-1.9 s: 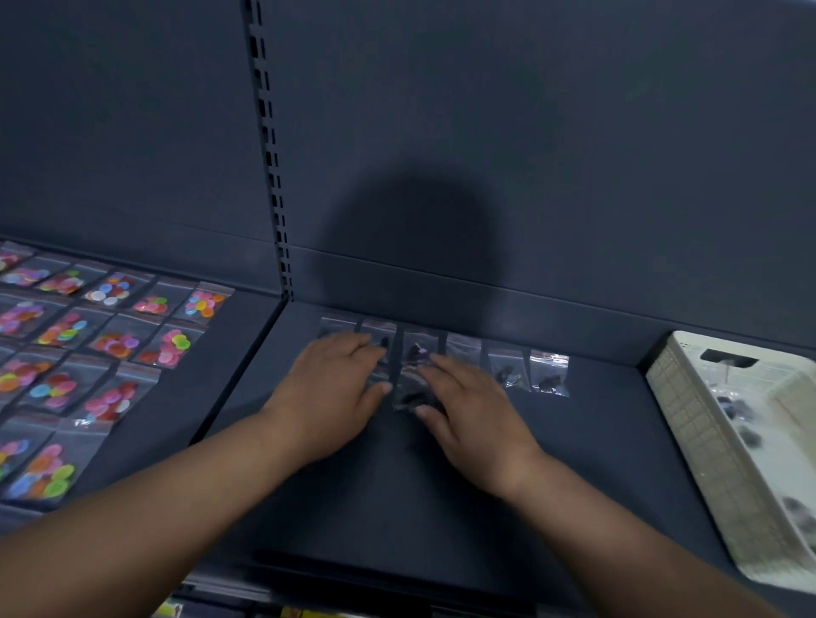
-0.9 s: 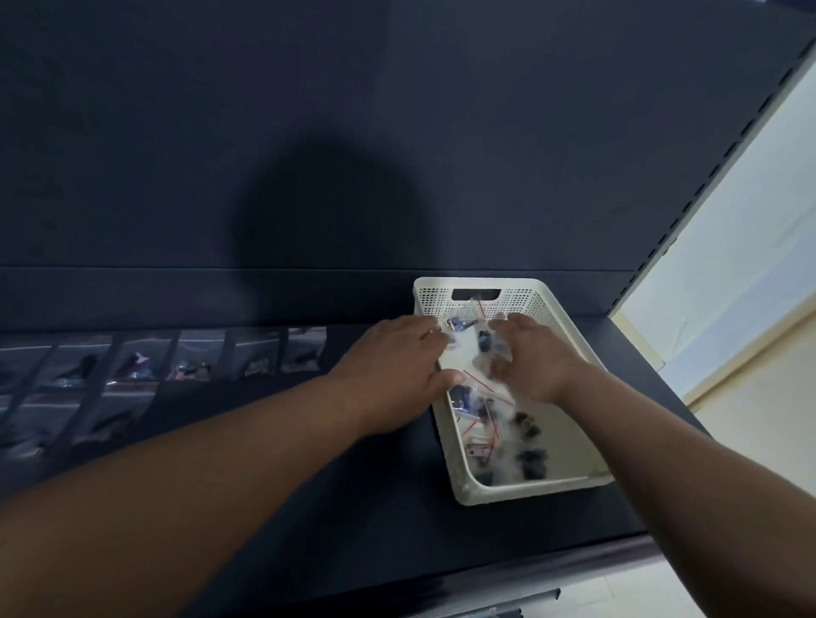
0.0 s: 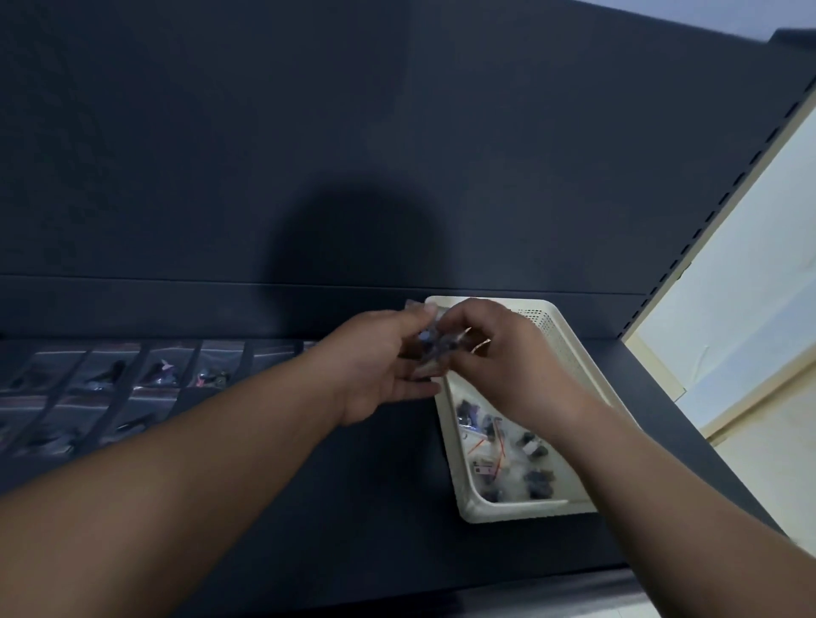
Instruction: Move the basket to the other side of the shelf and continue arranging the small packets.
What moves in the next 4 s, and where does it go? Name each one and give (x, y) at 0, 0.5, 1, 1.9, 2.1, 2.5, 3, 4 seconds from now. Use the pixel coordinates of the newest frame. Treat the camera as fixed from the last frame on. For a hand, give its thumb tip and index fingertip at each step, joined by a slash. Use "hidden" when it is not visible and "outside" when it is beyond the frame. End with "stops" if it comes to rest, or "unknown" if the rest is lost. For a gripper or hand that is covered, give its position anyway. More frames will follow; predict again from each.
small clear packet of dark and pale clips: (436, 342) (249, 409) (145, 445) (183, 425) (182, 424) (166, 433) hidden hidden
small clear packet with blue-dotted clips: (436, 342) (247, 408) (72, 449) (77, 410) (88, 410) (108, 408) (172, 394) (259, 416)
small clear packet of dark clips: (436, 342) (238, 415) (57, 460) (65, 421) (76, 419) (93, 418) (142, 453) (166, 428)
left hand: (438, 311)/(453, 325) (246, 424)/(254, 407) (85, 464)/(78, 449) (83, 417)/(87, 404) (96, 418)/(98, 401) (117, 423)/(104, 409) (173, 426)/(147, 426) (177, 404)/(176, 402)
right hand: (443, 358)/(436, 334) (267, 419)/(285, 381) (175, 444)/(175, 434) (188, 448)/(189, 444) (186, 448)/(190, 443) (182, 390)/(176, 414) (188, 382)/(179, 395) (274, 420)/(274, 386)

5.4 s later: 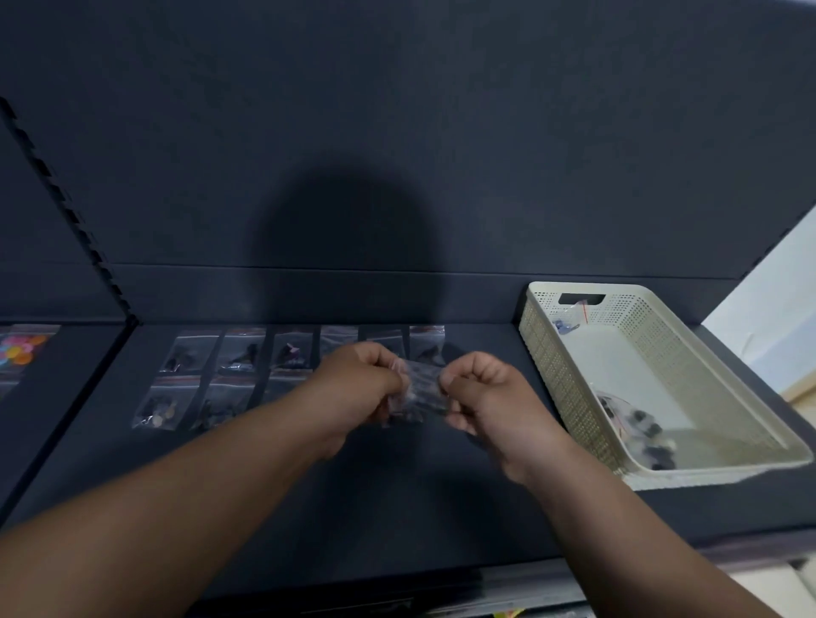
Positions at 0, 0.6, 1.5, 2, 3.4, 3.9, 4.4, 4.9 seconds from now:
small clear packet of dark clips: (420, 389) (456, 391) (431, 390) stops
left hand: (403, 385)/(407, 378) (410, 388)/(418, 378) (386, 422)/(403, 410) (402, 393)/(409, 360) (502, 363)/(490, 306) (620, 399)/(601, 348) (610, 390)/(595, 347) (617, 390)/(595, 350)
right hand: (438, 378)/(443, 380) (463, 395)/(465, 380) (436, 410)/(420, 405) (417, 384)/(421, 348) (508, 362)/(506, 309) (614, 418)/(602, 362) (614, 387)/(609, 392) (635, 395)/(623, 393)

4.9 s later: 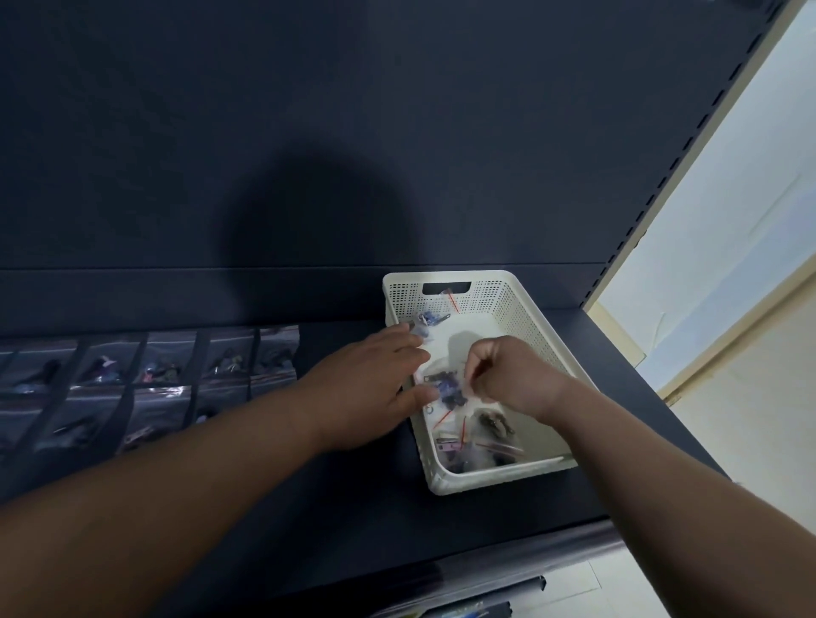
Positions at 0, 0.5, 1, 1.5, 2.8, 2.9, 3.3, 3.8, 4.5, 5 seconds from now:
small clear packet of black clips: hidden (384, 346) (84, 389) outside outside stops
small clear packet with purple clips: hidden hidden hidden hidden hidden hidden hidden (441, 389) (436, 326) (314, 351)
small clear packet with pink flower clips: hidden hidden hidden hidden hidden hidden hidden hidden (430, 330) (267, 392)
left hand: (440, 387)/(435, 344) (388, 343)/(389, 341) (76, 391)/(41, 390) outside outside outside/(6, 369) (280, 376)/(302, 309) (401, 368)/(430, 324) (427, 345)/(423, 312) (274, 350)/(290, 338)
right hand: (484, 387)/(467, 388) (390, 347)/(392, 324) (71, 404)/(55, 369) outside outside (46, 442)/(59, 376) (321, 376)/(328, 317) (441, 411)/(422, 343) (441, 329)/(440, 331) (319, 364)/(321, 323)

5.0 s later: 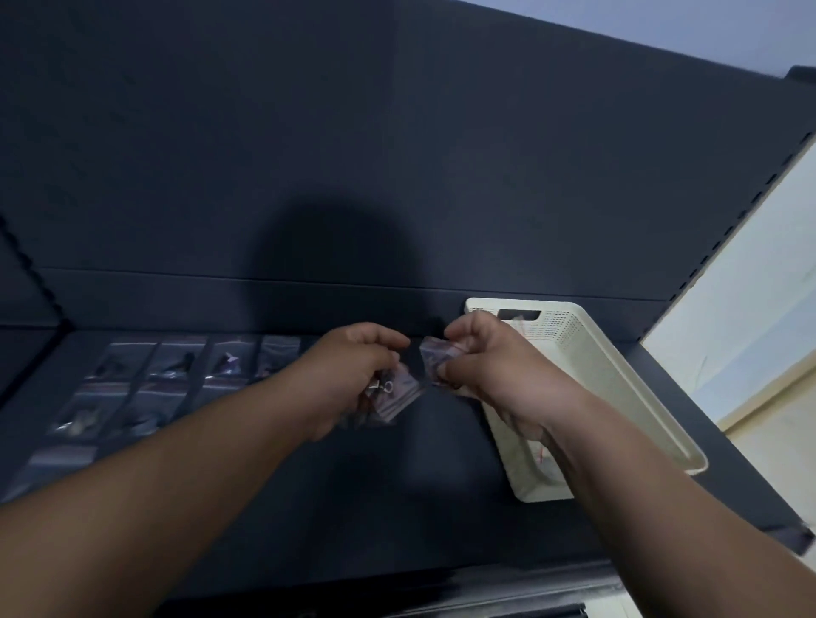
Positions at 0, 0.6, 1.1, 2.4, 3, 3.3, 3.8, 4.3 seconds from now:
small clear packet with purple clips: (442, 361) (166, 405) (34, 435) (80, 489) (5, 514) stops
small clear packet with pink flower clips: (390, 392) (82, 455) outside outside (24, 429) (28, 417) (53, 442) (126, 487)
left hand: (396, 358)/(413, 348) (171, 395)/(142, 403) (51, 479)/(14, 484) outside/(7, 405) (67, 441)/(55, 434) (85, 427)/(55, 426) (100, 438)/(72, 445) (101, 475)/(104, 479)
right hand: (435, 373)/(440, 337) (174, 432)/(171, 404) (67, 431)/(63, 427) (92, 486)/(87, 486) (102, 412)/(94, 419) (69, 460)/(89, 433) (115, 446)/(117, 430) (180, 470)/(192, 433)

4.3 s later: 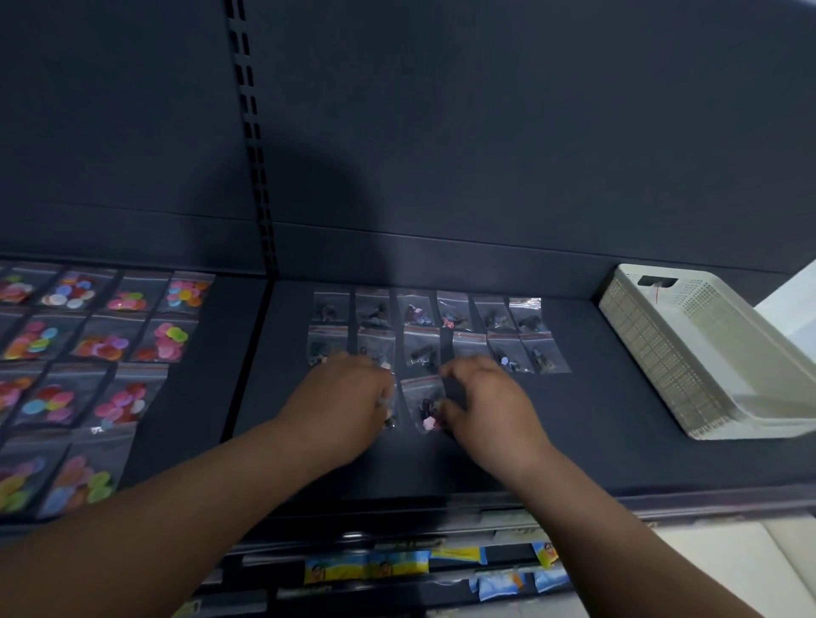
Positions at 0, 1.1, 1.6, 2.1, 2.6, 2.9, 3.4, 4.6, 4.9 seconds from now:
small clear packet of dark clips: hidden hidden hidden (640, 309) (677, 306) (698, 319) (624, 316) (492, 393) (487, 400)
small clear packet of dark clips: hidden hidden hidden (638, 309) (675, 306) (693, 321) (598, 356) (445, 378) (447, 376)
small clear packet with gold and white clips: hidden hidden hidden (638, 309) (675, 306) (693, 321) (596, 356) (443, 375) (444, 374)
left hand: (391, 396)/(392, 400) (529, 350)/(534, 322) (683, 331)/(668, 309) (689, 331)/(667, 294) (707, 308)/(668, 283) (712, 296)/(699, 298) (602, 337)/(616, 322) (458, 343)/(462, 351) (456, 345)/(463, 346)
right hand: (441, 397)/(440, 368) (565, 355)/(558, 326) (721, 337)/(708, 308) (636, 321)/(628, 320) (676, 311)/(689, 308) (693, 317)/(693, 290) (612, 318)/(628, 320) (489, 383)/(501, 377) (496, 389)/(488, 378)

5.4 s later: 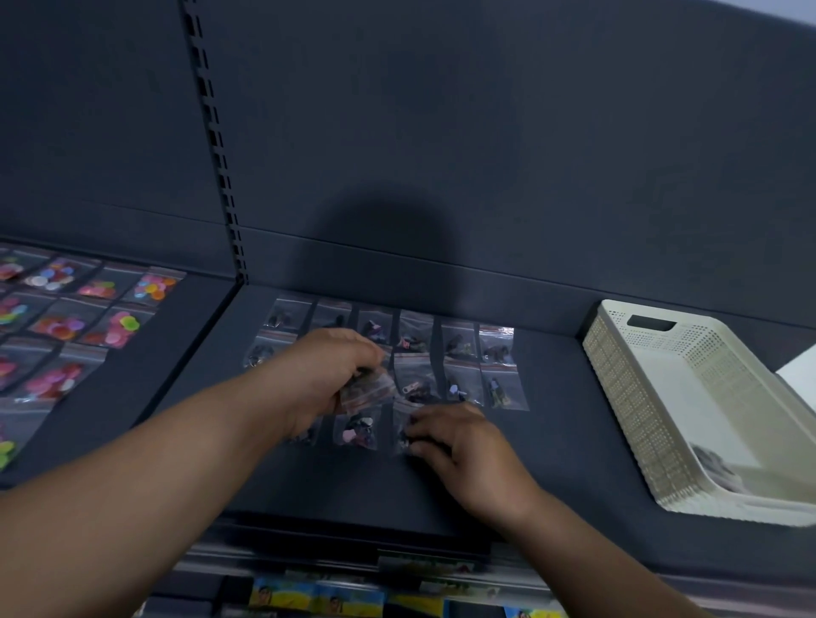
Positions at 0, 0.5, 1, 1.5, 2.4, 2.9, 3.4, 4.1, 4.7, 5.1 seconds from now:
small clear packet of dark clips: (367, 389) (365, 385) (378, 382) (433, 371) (460, 391) (471, 384) (470, 437) stops
small clear packet with gold and white clips: (365, 386) (363, 383) (374, 382) (420, 367) (447, 392) (442, 362) (429, 358) (459, 371) (501, 386) (516, 384)
left hand: (379, 360)/(388, 360) (372, 358)/(382, 358) (374, 364)/(389, 352) (407, 354)/(414, 341) (471, 383)/(470, 377) (454, 358)/(443, 352) (435, 355)/(428, 351) (448, 374)/(458, 363) (483, 388)/(481, 384) (498, 392)/(497, 391)
right hand: (410, 441)/(402, 438) (421, 387)/(411, 381) (419, 370)/(417, 365) (445, 372)/(468, 372) (467, 371)/(474, 354) (464, 398)/(469, 380) (469, 433)/(494, 418) (472, 390)/(469, 395) (503, 386)/(522, 388) (505, 394)/(514, 377)

